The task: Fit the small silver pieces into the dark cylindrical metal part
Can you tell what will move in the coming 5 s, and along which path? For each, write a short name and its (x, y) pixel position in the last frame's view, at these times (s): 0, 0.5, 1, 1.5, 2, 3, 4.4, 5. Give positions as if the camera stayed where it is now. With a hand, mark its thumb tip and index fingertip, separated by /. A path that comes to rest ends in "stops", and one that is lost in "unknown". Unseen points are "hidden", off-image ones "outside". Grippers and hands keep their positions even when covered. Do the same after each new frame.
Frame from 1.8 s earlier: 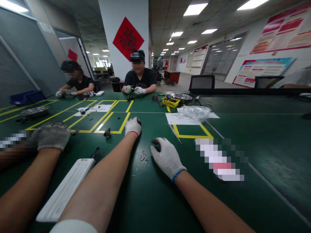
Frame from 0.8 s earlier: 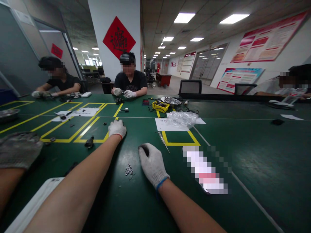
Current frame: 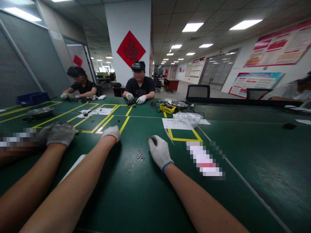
dark cylindrical metal part: (130, 137) (147, 140) (156, 138) (160, 138) (154, 141) stops
left hand: (117, 135)/(117, 132) (148, 143)/(149, 131) (146, 146)/(147, 142) (144, 147)/(144, 145) (141, 147)/(144, 146) (138, 151)/(142, 151) (141, 140)/(141, 139) (145, 137)/(143, 135)
right hand: (149, 139)/(147, 141) (148, 146)/(146, 136) (152, 140)/(152, 138) (154, 137)/(155, 139) (148, 140)/(152, 143) (148, 140)/(150, 140) (144, 142)/(146, 143) (148, 144)/(148, 141)

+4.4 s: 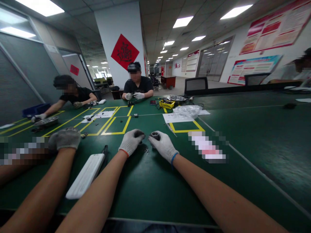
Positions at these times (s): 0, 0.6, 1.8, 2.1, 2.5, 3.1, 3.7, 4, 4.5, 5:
left hand: (144, 136)/(144, 136) (148, 132)/(146, 130) (154, 140)/(155, 140) (154, 140)/(155, 141) (154, 141)/(156, 141) (156, 140)/(156, 139) (155, 139)/(153, 140) (153, 137)/(152, 140) (142, 147)/(148, 146) (144, 147)/(146, 147)
right hand: (148, 137)/(149, 138) (152, 139)/(151, 136) (151, 144)/(150, 142) (151, 145)/(151, 143) (151, 145)/(150, 143) (151, 143)/(151, 141) (151, 144)/(151, 141) (152, 142)/(151, 140) stops

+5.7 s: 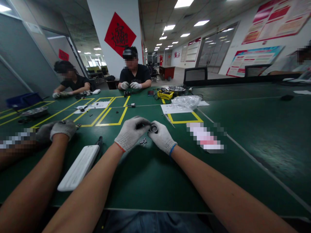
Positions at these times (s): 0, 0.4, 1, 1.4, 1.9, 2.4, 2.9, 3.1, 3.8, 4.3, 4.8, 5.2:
left hand: (148, 126)/(150, 126) (151, 129)/(152, 129) (152, 131)/(153, 131) (152, 133)/(154, 133) (153, 133)/(154, 134) (153, 132)/(148, 129) (146, 127)/(147, 127) (140, 137)/(148, 135) (144, 130)/(146, 129) (148, 127)/(148, 123) (153, 130)/(153, 128) (155, 131)/(154, 131)
right hand: (149, 133)/(150, 131) (148, 133)/(150, 132) (147, 133)/(151, 133) (147, 134)/(151, 134) (146, 135)/(150, 135) (147, 135)/(149, 134) (150, 132)/(152, 127) (151, 128)/(156, 123) (147, 126)/(151, 124) (148, 131)/(150, 130) (149, 131)/(152, 132) (149, 133)/(152, 134)

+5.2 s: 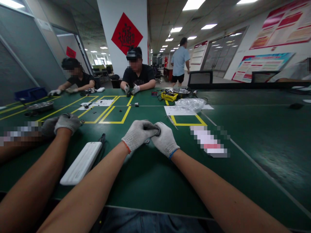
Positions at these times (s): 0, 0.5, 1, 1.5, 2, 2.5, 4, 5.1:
dark cylindrical metal part: (157, 131) (157, 131) (156, 131) (160, 127) (158, 128) (157, 129) (149, 127) (150, 128)
left hand: (158, 131)/(157, 131) (157, 132)/(157, 132) (156, 131)/(152, 130) (151, 126)/(153, 127) (156, 130)/(155, 128) (159, 133)/(155, 129) (151, 129)/(146, 128) (151, 130)/(147, 128)
right hand: (152, 133)/(154, 134) (153, 133)/(153, 133) (153, 133)/(153, 134) (153, 127)/(155, 129) (155, 130)/(152, 126) (152, 131)/(151, 128) (151, 132)/(148, 125) (151, 132)/(146, 124)

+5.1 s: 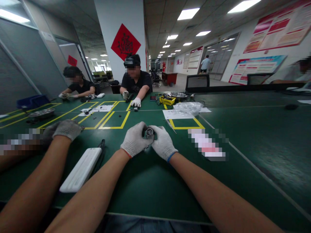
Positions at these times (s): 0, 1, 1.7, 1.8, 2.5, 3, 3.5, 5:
left hand: (150, 135)/(146, 133) (151, 137)/(148, 133) (152, 135)/(148, 132) (152, 135)/(148, 132) (153, 135)/(149, 133) (153, 134)/(148, 133) (154, 135)/(151, 131) (155, 135)/(152, 131)

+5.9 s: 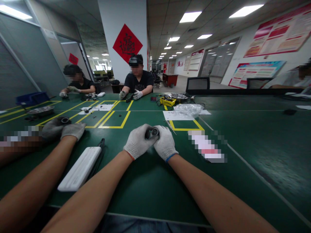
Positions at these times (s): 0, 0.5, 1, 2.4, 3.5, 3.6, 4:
dark cylindrical metal part: (154, 132) (154, 132) (155, 132) (154, 133) (148, 127) stops
left hand: (156, 136)/(152, 132) (155, 136)/(153, 131) (155, 135)/(153, 131) (155, 136)/(152, 131) (150, 129)/(150, 123) stops
right hand: (154, 134)/(151, 131) (154, 134)/(151, 132) (153, 135)/(151, 133) (151, 138)/(150, 137) (150, 136)/(149, 138) (151, 136)/(150, 137) (152, 135)/(152, 137)

